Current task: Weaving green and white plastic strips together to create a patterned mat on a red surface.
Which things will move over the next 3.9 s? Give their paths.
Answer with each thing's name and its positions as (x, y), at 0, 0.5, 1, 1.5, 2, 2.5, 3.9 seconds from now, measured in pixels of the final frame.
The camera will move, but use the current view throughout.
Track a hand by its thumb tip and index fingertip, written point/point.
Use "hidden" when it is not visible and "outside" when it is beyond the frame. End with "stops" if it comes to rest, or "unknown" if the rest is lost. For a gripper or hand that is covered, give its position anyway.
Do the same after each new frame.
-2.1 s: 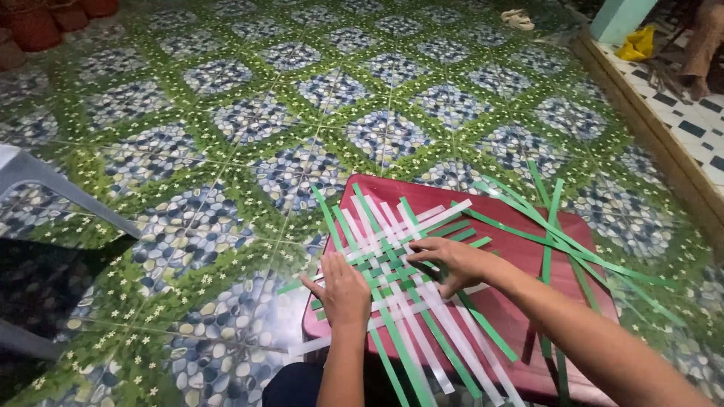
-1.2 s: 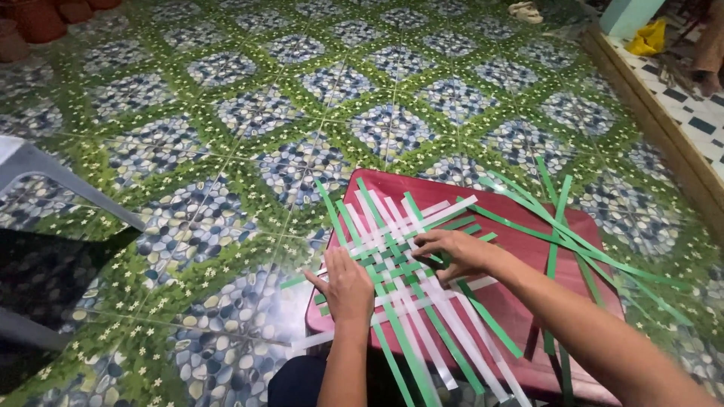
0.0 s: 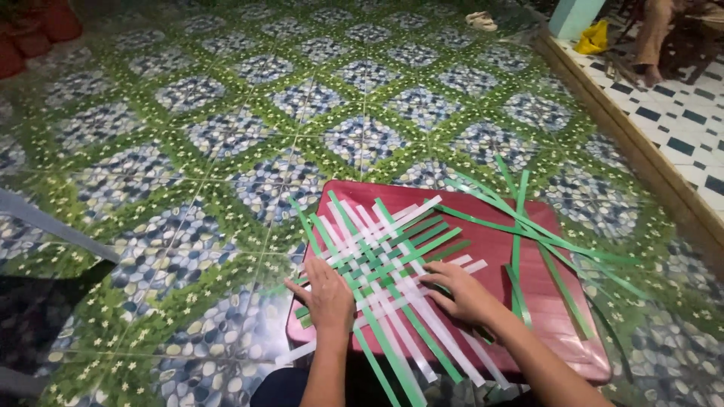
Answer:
woven green and white strip mat: (371, 265) (383, 269) (383, 269) (390, 267) (386, 264) (382, 263) (381, 261)
left hand: (333, 277)/(319, 260) (371, 324)/(375, 310) (309, 345)/(275, 324) (394, 277)/(372, 249) (387, 287)/(360, 266) stops
right hand: (428, 294)/(419, 280) (493, 316)/(489, 288) (517, 378)/(517, 355) (429, 288)/(426, 269) (421, 277)/(424, 249) (420, 272)/(414, 269) (416, 273)/(422, 261)

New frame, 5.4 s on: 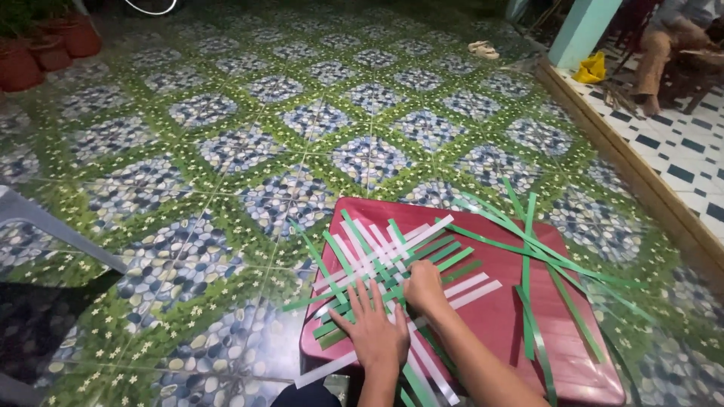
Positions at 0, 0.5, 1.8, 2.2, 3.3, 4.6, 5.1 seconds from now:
woven green and white strip mat: (385, 278) (386, 280) (385, 281) (386, 282) (381, 285) (388, 284) (388, 293)
white plastic strip: (373, 254) (373, 254) (373, 254) (373, 254) (373, 254) (361, 261) (361, 267)
left hand: (399, 304)/(372, 281) (400, 303)/(371, 278) (397, 304)/(368, 280) (399, 304)/(370, 281) (394, 305)/(365, 285) (394, 304)/(364, 281) (427, 254)/(404, 226)
right hand: (405, 281)/(411, 274) (403, 265)/(416, 256) (426, 278)/(427, 268) (420, 270)/(422, 273) (406, 267)/(414, 270) (409, 232)/(413, 220) (412, 235)/(416, 228)

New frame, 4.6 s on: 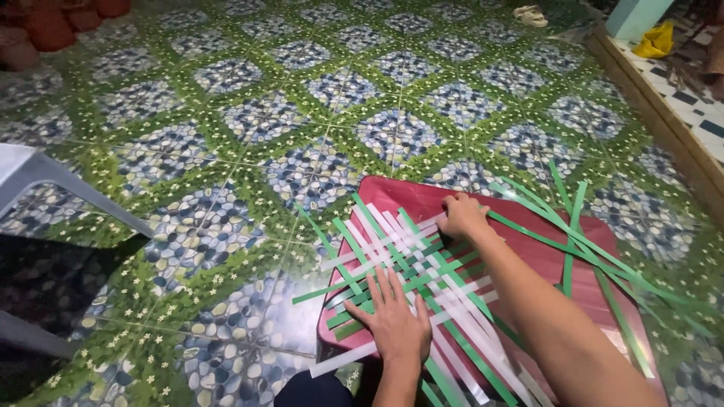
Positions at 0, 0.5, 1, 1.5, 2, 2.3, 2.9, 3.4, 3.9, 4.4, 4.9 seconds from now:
left hand: (419, 295)/(388, 269) (459, 243)/(436, 211) (453, 255)/(426, 231) (451, 255)/(427, 231) (451, 256)/(427, 232) (451, 256)/(427, 231) (448, 257)/(426, 232) (447, 255)/(425, 233) (446, 256)/(424, 233) (447, 259)/(429, 248) (447, 260)/(428, 251)
right hand: (438, 216)/(443, 204) (440, 220)/(446, 212) (446, 222)/(450, 211) (450, 225)/(458, 215) (445, 224)/(455, 214) (444, 225)/(455, 209) (436, 204)/(438, 209) (422, 220)/(421, 218) (416, 217)/(414, 217) (407, 219)/(403, 206) (408, 219)/(398, 210)

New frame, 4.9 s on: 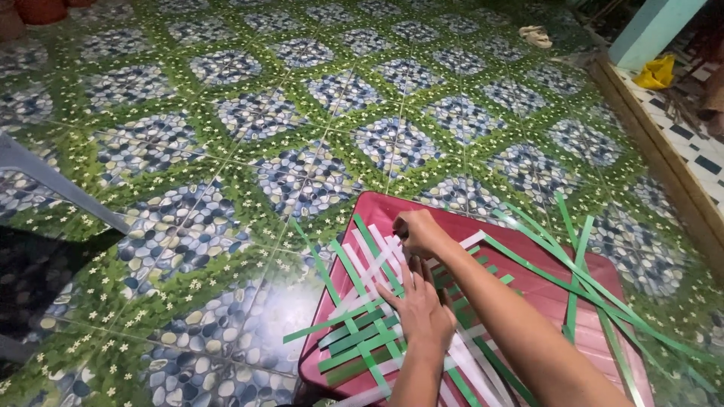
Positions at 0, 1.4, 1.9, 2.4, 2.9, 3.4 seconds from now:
white plastic strip: (376, 266) (363, 265) (366, 276) (366, 285) (370, 287) (374, 284)
left hand: (444, 293)/(423, 280) (446, 290)/(424, 264) (440, 290)/(393, 268) (432, 304)/(397, 266) (423, 303)/(396, 274) (431, 294)/(395, 270)
right hand: (405, 242)/(394, 231) (409, 235)/(409, 239) (427, 254)/(429, 258) (401, 272)/(399, 260) (402, 268)/(402, 266) (447, 275)/(434, 257)

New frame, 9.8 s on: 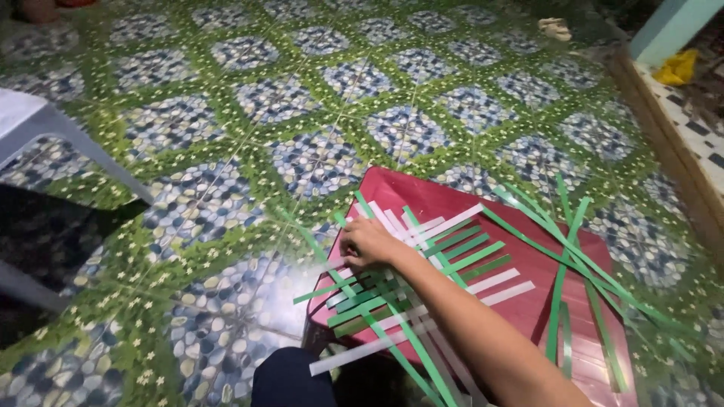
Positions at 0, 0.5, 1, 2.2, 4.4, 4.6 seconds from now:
woven green and white strip mat: (409, 277) (409, 277) (409, 277) (408, 262) (396, 254) (396, 254)
white plastic strip: (376, 246) (375, 222) (374, 220) (587, 221) hidden hidden
right hand: (346, 263)/(345, 251) (341, 223)/(345, 215) (345, 224)/(350, 217) (566, 190)/(572, 201) outside (584, 403)/(590, 392)

